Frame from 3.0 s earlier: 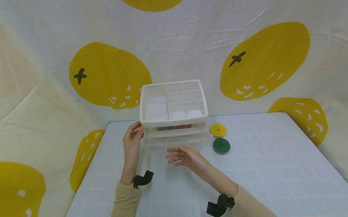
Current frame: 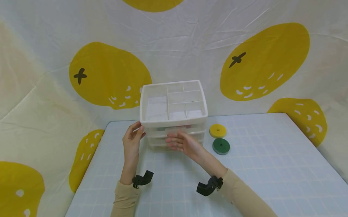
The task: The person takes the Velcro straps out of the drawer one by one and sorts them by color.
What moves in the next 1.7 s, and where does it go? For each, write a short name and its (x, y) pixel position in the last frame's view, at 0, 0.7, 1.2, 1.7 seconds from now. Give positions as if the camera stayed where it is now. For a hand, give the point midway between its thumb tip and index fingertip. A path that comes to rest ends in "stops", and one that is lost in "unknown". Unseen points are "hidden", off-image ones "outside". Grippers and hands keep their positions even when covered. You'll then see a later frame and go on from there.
right hand: (172, 134) (173, 146) (176, 142) (175, 140)

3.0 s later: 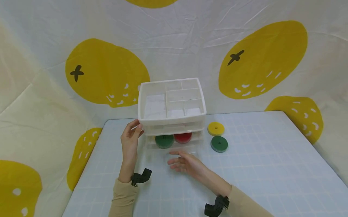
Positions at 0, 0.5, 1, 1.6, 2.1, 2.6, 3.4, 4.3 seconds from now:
clear plastic drawer: (175, 145) (175, 148) (175, 151) stops
red Velcro strap roll: (183, 137) (183, 137) (183, 137) (183, 137) (183, 137) (183, 137) (183, 145) (183, 146)
right hand: (173, 154) (173, 162) (173, 167) (174, 172) (178, 179) (182, 177) (182, 152) (179, 151)

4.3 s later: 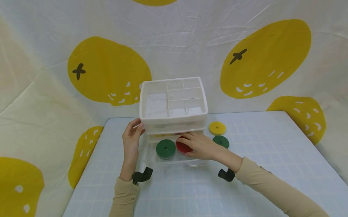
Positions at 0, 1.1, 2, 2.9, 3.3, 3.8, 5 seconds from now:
red Velcro strap roll: (185, 145) (188, 148) (199, 146) (224, 155) (227, 158) (226, 160) (224, 161)
right hand: (181, 150) (184, 152) (194, 150) (221, 160) (223, 162) stops

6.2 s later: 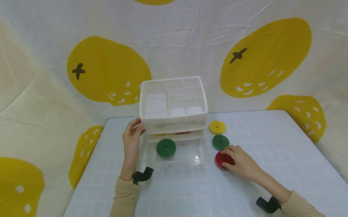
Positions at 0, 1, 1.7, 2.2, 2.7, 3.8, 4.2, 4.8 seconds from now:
right hand: (222, 161) (208, 153) (183, 147) (170, 147) (161, 150) (159, 154) (161, 155) (166, 152)

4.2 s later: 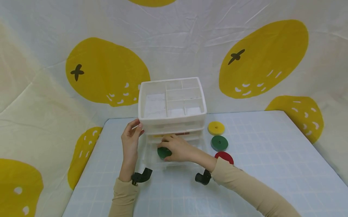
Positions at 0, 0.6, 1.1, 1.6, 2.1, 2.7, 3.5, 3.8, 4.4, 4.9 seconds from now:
green Velcro strap roll: (165, 151) (171, 150) (178, 149) (193, 146) (210, 147) (229, 147) (236, 142) stops
right hand: (160, 155) (165, 153) (172, 151) (186, 149) (204, 149) (224, 147) (233, 141) stops

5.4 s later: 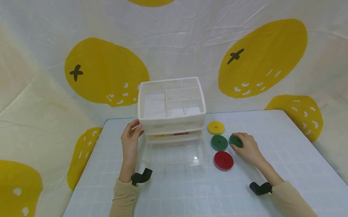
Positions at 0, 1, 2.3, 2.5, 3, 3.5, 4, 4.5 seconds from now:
clear plastic drawer: (175, 154) (175, 154) (175, 154) (175, 154) (176, 153) (175, 150) (175, 147) (175, 143)
right hand: (234, 141) (215, 161) (178, 176) (175, 174) (173, 168) (171, 161) (171, 157) (172, 150)

